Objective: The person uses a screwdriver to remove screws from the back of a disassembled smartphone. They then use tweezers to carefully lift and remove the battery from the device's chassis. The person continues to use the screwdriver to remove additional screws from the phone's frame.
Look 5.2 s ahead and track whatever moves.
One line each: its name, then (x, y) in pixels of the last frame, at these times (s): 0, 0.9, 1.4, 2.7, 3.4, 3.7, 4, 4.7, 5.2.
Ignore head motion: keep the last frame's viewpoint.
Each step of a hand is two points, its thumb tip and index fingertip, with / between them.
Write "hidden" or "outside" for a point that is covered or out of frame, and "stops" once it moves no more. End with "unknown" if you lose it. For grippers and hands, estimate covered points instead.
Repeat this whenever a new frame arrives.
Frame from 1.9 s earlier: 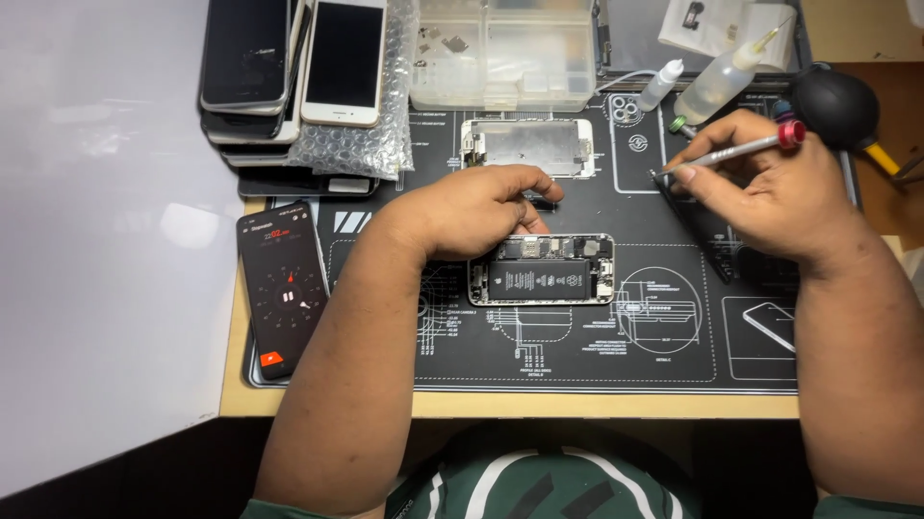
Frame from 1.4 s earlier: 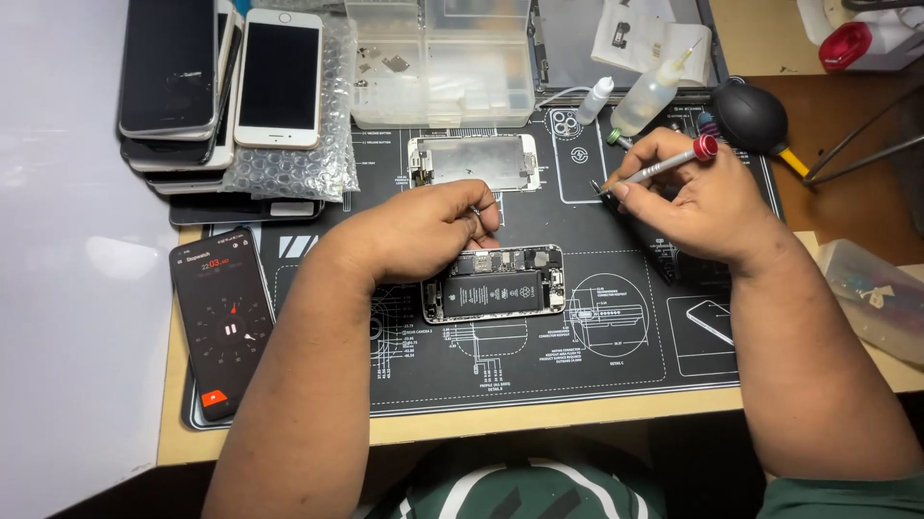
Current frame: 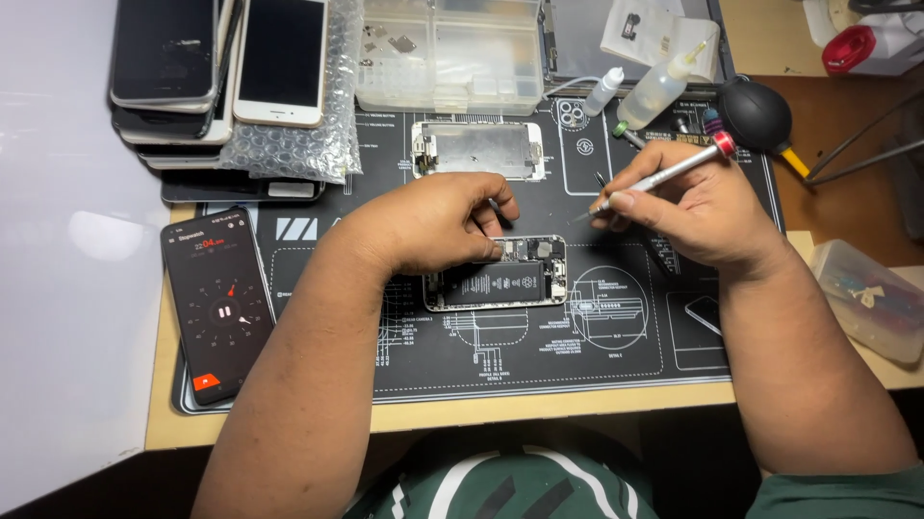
silver screwdriver with red cap: (660, 177) (677, 256) (673, 254) (652, 260) (647, 266) (647, 269) (645, 272) (660, 280) (534, 292)
open phone chassis with battery: (495, 274) (546, 273) (554, 276) (556, 280) (557, 279) (556, 280) (556, 280) (505, 278) (493, 273)
left hand: (493, 253)/(510, 230) (533, 275)/(530, 237) (525, 270)/(526, 280) (537, 272)/(535, 287) (536, 282)/(535, 296) (538, 284)/(539, 295) (538, 285)/(538, 298) (504, 249)/(514, 245) (479, 253)/(481, 247)
right hand: (615, 201)/(614, 197) (641, 244)/(644, 245) (635, 243)/(636, 247) (609, 252)/(610, 264) (603, 259)/(605, 269) (602, 261)/(603, 268) (603, 265)/(603, 269) (606, 273)/(612, 274) (482, 305)/(494, 290)

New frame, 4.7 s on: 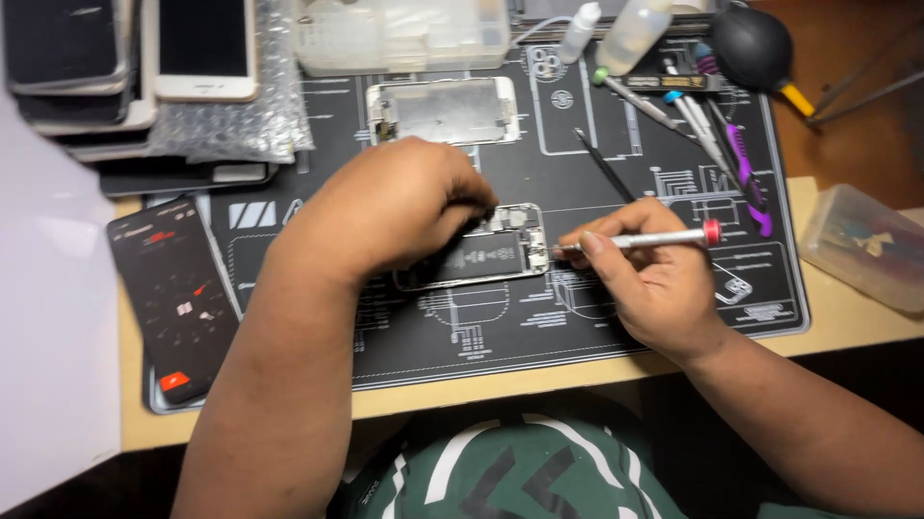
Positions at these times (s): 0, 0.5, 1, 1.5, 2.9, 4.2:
silver screwdriver with red cap: (638, 241) (500, 264) (570, 197) (546, 214) (470, 286) (457, 281)
open phone chassis with battery: (474, 249) (463, 244) (465, 246) (462, 246) (455, 241) (452, 241)
left hand: (470, 218)/(482, 213) (446, 223)/(449, 217) (405, 204)/(410, 212) (382, 200)/(390, 209) (373, 203)/(391, 212) (376, 196)/(393, 206)
right hand: (580, 237)/(587, 238) (446, 281)/(459, 264) (513, 194)/(525, 197) (487, 213)/(502, 209) (423, 292)/(431, 285) (406, 289)/(417, 285)

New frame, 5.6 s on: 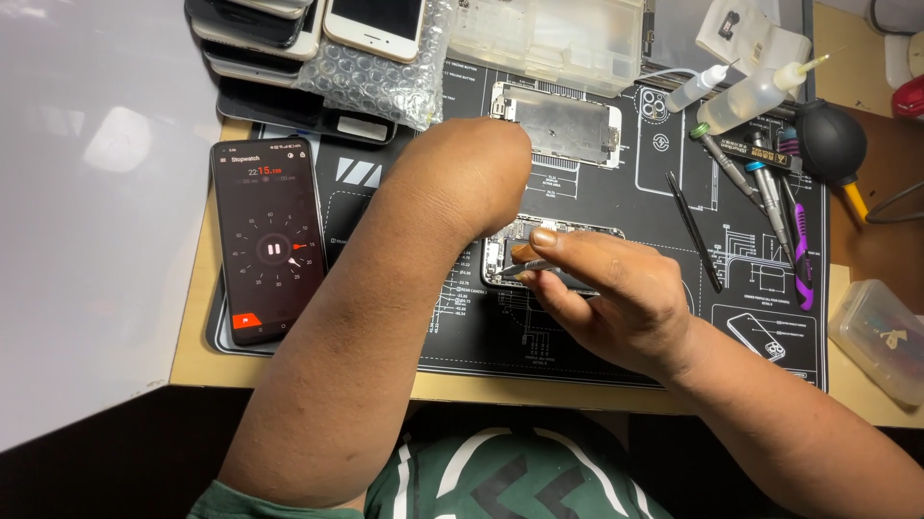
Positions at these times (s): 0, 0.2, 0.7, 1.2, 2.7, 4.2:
silver screwdriver with red cap: (531, 265) (534, 265) (715, 190) (710, 172) (726, 183) (726, 183)
open phone chassis with battery: (531, 248) (532, 247) (556, 256) (605, 276) (534, 217) (560, 202)
white phone display panel with metal backing: (556, 125) (556, 125) (556, 125) (556, 125) (535, 114) (690, 69)
left hand: (476, 208)/(486, 212) (473, 209)/(485, 213) (514, 222)/(505, 219) (570, 304)/(595, 242) (534, 254)/(523, 177) (543, 249)/(570, 149)
right hand: (538, 274)/(544, 241) (541, 271)/(550, 236) (692, 213)/(724, 132) (711, 186)/(707, 142) (559, 125)/(566, 126) (725, 99)/(749, 70)

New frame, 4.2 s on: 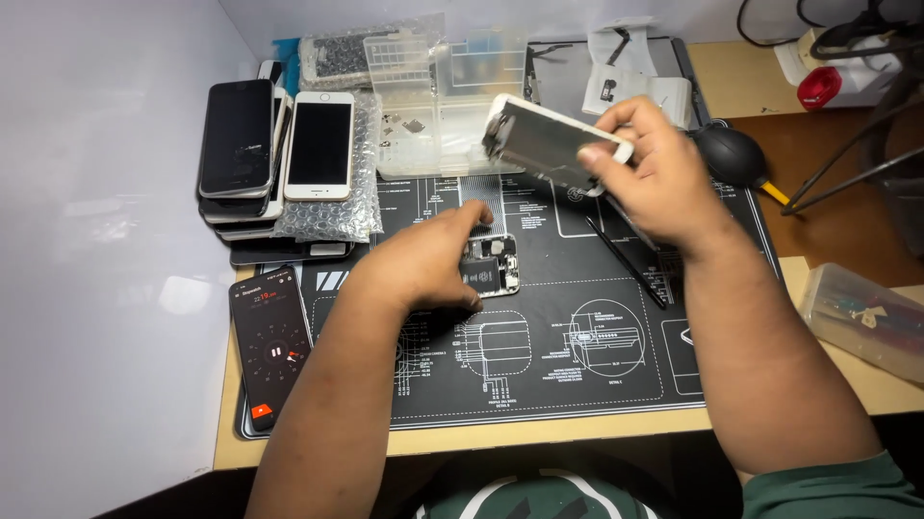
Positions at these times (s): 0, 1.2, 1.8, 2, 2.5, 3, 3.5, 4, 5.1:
silver screwdriver with red cap: (630, 219) (630, 219) (630, 219) (630, 219) (622, 212) (615, 204) (607, 196) stops
open phone chassis with battery: (484, 268) (485, 206) (476, 200) (477, 199) (477, 199) (493, 199) (490, 201) stops
white phone display panel with metal backing: (554, 146) (573, 149) (523, 305) (514, 317) (517, 321) (517, 321) (517, 321) (520, 318) (489, 214)
left hand: (475, 309)/(484, 225) (470, 237)/(466, 194) (406, 182)/(439, 159) (440, 196)/(450, 174) (465, 233)/(445, 193) (479, 239)/(459, 194) (473, 239)/(445, 184) (510, 324)/(500, 281) (482, 224)/(491, 214)
right hand: (585, 160)/(594, 136) (610, 153)/(625, 140) (554, 277)/(542, 264) (538, 308)/(535, 287) (572, 239)/(560, 232) (601, 213)/(601, 215) (607, 246)/(622, 253) (597, 243)/(617, 246) (602, 241)/(614, 239)

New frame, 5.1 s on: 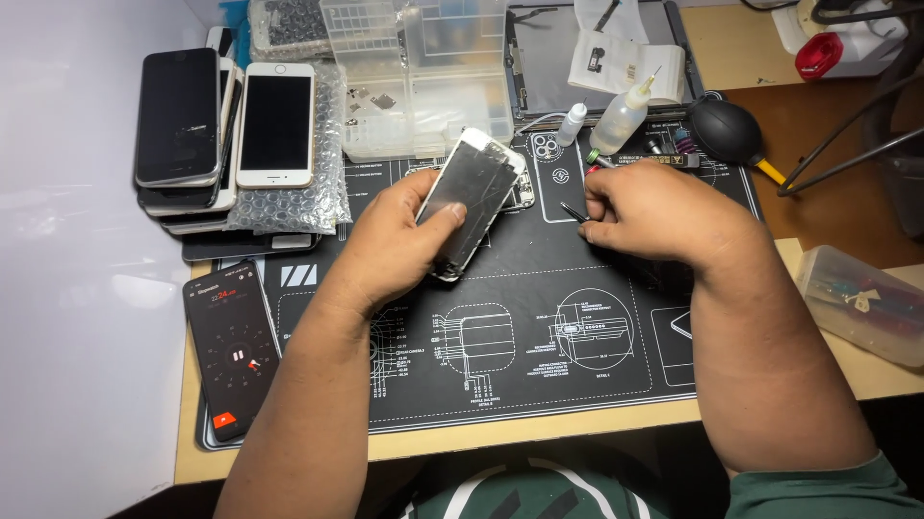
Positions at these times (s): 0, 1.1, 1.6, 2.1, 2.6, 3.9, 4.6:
silver screwdriver with red cap: (595, 173) (554, 232) (534, 256) (572, 172) (578, 168) (560, 156) (559, 158)
white phone display panel with metal backing: (468, 200) (405, 159) (422, 168) (434, 171) (433, 169) (429, 164) (419, 157)
left hand: (460, 213)/(470, 200) (388, 181)/(379, 191) (405, 188)/(409, 191) (411, 190)/(422, 185) (411, 191)/(422, 186) (406, 189)/(419, 182) (397, 183)/(405, 180)
right hand: (590, 227)/(603, 224) (551, 248)/(544, 238) (544, 262)/(541, 240) (583, 177)/(578, 156) (591, 177)/(561, 157) (572, 165)/(565, 150) (568, 163)/(569, 144)

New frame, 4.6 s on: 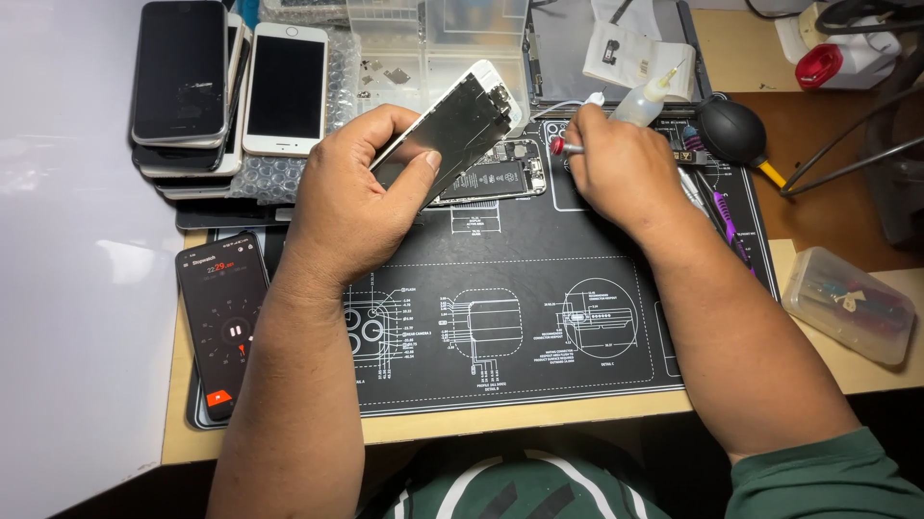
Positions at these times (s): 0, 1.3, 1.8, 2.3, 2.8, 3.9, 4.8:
silver screwdriver with red cap: (573, 148) (551, 145) (533, 108) (588, 160) (568, 179) (634, 173) (623, 194)
white phone display panel with metal backing: (446, 133) (430, 124) (433, 126) (436, 129) (438, 131) (488, 253) (516, 247)
left hand: (425, 157)/(433, 155) (408, 153)/(425, 136) (412, 150)/(420, 147) (416, 152)/(428, 148) (417, 159)/(431, 158) (461, 253)/(483, 240) (491, 255)/(516, 252)
right hand: (580, 154)/(582, 136) (567, 151)/(574, 146) (533, 114)/(537, 114) (596, 171)/(576, 150) (600, 171)/(587, 159) (624, 179)/(626, 173) (601, 228)/(671, 133)

